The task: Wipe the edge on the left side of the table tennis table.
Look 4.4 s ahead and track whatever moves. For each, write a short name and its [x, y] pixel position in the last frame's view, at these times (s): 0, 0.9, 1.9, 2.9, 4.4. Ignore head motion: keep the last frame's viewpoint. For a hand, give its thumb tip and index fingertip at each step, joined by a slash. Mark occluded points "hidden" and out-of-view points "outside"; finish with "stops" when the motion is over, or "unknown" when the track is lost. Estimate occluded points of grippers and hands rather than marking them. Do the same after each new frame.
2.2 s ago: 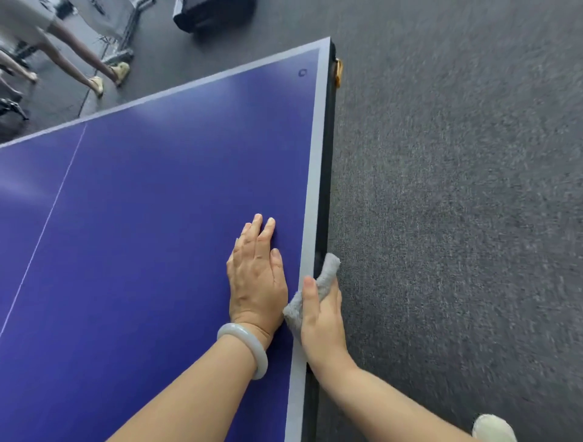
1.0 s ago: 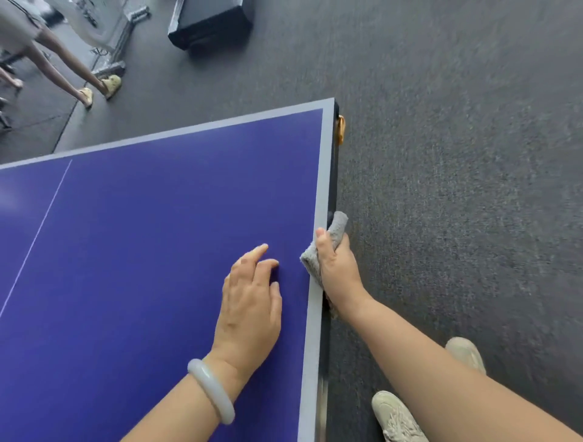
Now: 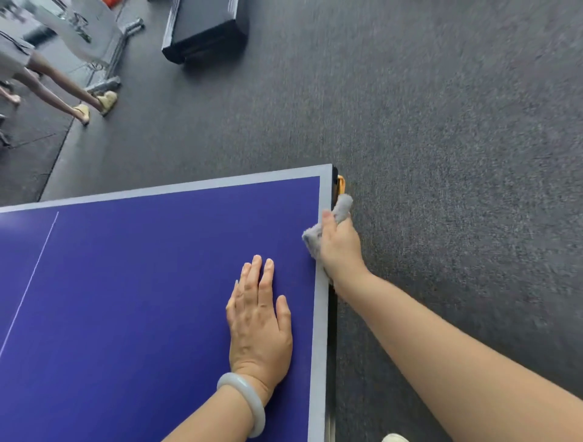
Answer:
small grey cleaning cloth: [327, 223] [323, 250] [320, 381] outside outside
left hand: [280, 297]/[269, 261] [278, 298]/[268, 263] [267, 316]/[268, 290] outside outside
right hand: [327, 212]/[330, 214] [317, 234]/[325, 249] [309, 367]/[321, 356] outside outside

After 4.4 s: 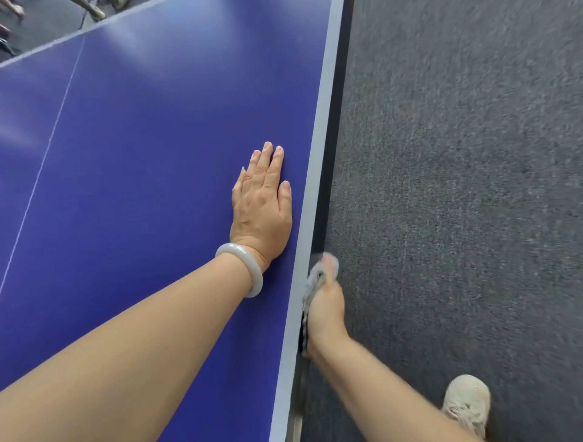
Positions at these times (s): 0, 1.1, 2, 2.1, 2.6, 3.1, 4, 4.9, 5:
small grey cleaning cloth: [315, 283] [308, 304] [297, 425] [304, 339] [299, 394] [299, 415] outside outside outside
left hand: [281, 181]/[275, 147] [254, 399]/[248, 349] [251, 398]/[247, 348] [251, 399]/[248, 349] [247, 400]/[245, 349] [245, 400]/[245, 363] outside outside outside
right hand: [322, 255]/[296, 289] [316, 287]/[288, 298] [302, 408]/[294, 385] [313, 328]/[305, 317] [305, 374]/[289, 369] [309, 417]/[302, 398] outside/[284, 434] outside outside

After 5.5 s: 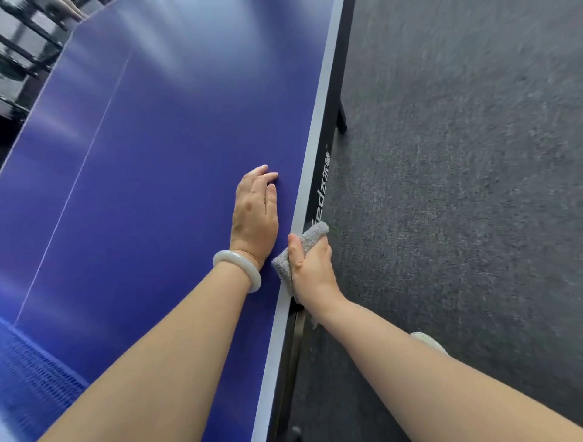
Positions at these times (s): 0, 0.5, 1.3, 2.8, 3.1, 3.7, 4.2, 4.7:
small grey cleaning cloth: [299, 252] [294, 290] [265, 428] [310, 196] [311, 197] [328, 116] [338, 60] [328, 103]
left hand: [268, 189]/[274, 178] [258, 268]/[260, 236] [255, 266]/[257, 235] [258, 268]/[258, 237] [263, 239]/[262, 224] [286, 132]/[280, 111] [287, 126]/[281, 111] [293, 65]/[293, 56]
right hand: [289, 234]/[315, 231] [287, 276]/[315, 269] [296, 414]/[264, 409] [290, 192]/[310, 197] [291, 187]/[313, 191] [318, 102]/[325, 120] [328, 50]/[333, 64] [318, 93]/[337, 97]

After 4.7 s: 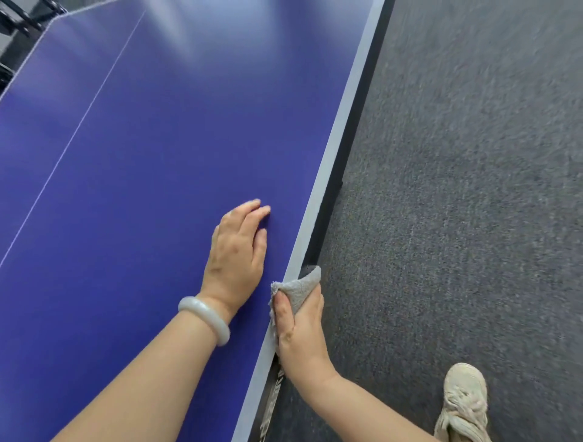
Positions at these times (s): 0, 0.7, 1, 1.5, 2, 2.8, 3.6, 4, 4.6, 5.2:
small grey cleaning cloth: [294, 292] [316, 225] [346, 124] [353, 97] [354, 102] [373, 31] [376, 17] [382, 5] outside outside
left hand: [259, 229]/[263, 210] [273, 189]/[269, 160] [274, 191]/[269, 161] [274, 189]/[269, 166] [291, 123]/[294, 112] [332, 42]/[327, 19] [335, 28]/[329, 18] [335, 32]/[332, 23] outside outside
right hand: [279, 294]/[311, 266] [300, 212]/[319, 209] [339, 111]/[338, 130] [345, 87]/[343, 106] [347, 85]/[349, 110] [365, 17]/[375, 12] [369, 3]/[364, 21] outside/[380, 22] outside outside

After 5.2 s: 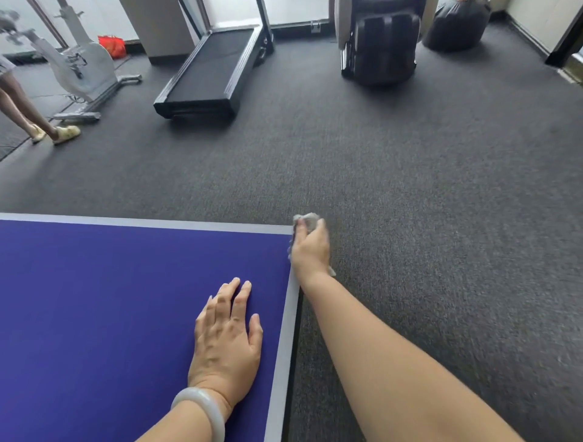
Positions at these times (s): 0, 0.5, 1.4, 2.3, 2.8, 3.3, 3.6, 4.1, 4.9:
small grey cleaning cloth: [303, 229] [293, 288] [286, 346] [277, 199] [274, 196] [251, 230] [255, 234] [261, 227] [181, 224]
left hand: [254, 313]/[246, 282] [254, 312]/[245, 279] [251, 313]/[243, 281] [252, 318]/[245, 291] [245, 286]/[234, 266] [204, 244]/[182, 235] [202, 248]/[182, 236] [204, 248]/[183, 236] [206, 243]/[186, 240]
right hand: [299, 221]/[318, 222] [280, 282]/[300, 273] [273, 341]/[275, 337] [272, 195]/[273, 204] [262, 182]/[258, 186] [244, 216]/[235, 226] [262, 232]/[244, 223] [276, 232]/[244, 216] [173, 217]/[165, 220]

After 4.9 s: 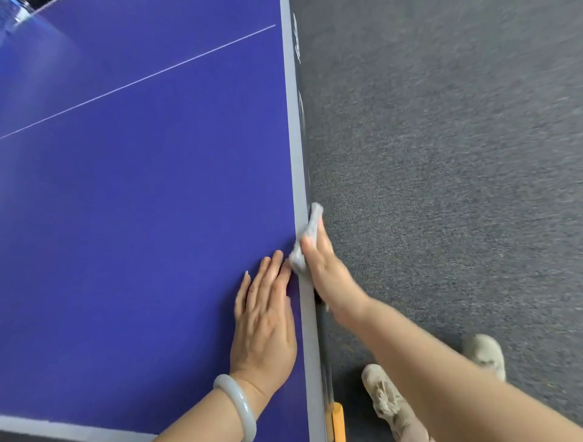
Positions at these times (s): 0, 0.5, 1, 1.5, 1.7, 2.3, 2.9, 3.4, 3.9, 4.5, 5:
small grey cleaning cloth: [306, 242] [306, 226] [301, 143] [294, 93] [295, 117] [298, 120] [300, 124] [309, 233] [321, 357] [299, 205] [293, 130]
left hand: [279, 299]/[284, 262] [272, 192]/[271, 170] [278, 149]/[276, 129] [281, 148]/[278, 128] [279, 150]/[275, 132] [281, 145]/[277, 127] [281, 144]/[277, 124] [277, 147]/[275, 128] [278, 148]/[279, 132] [275, 153]/[278, 137] [269, 75]/[261, 58]
right hand: [304, 234]/[315, 211] [307, 214]/[314, 192] [301, 144]/[311, 125] [294, 97]/[306, 79] [294, 115]/[308, 97] unknown

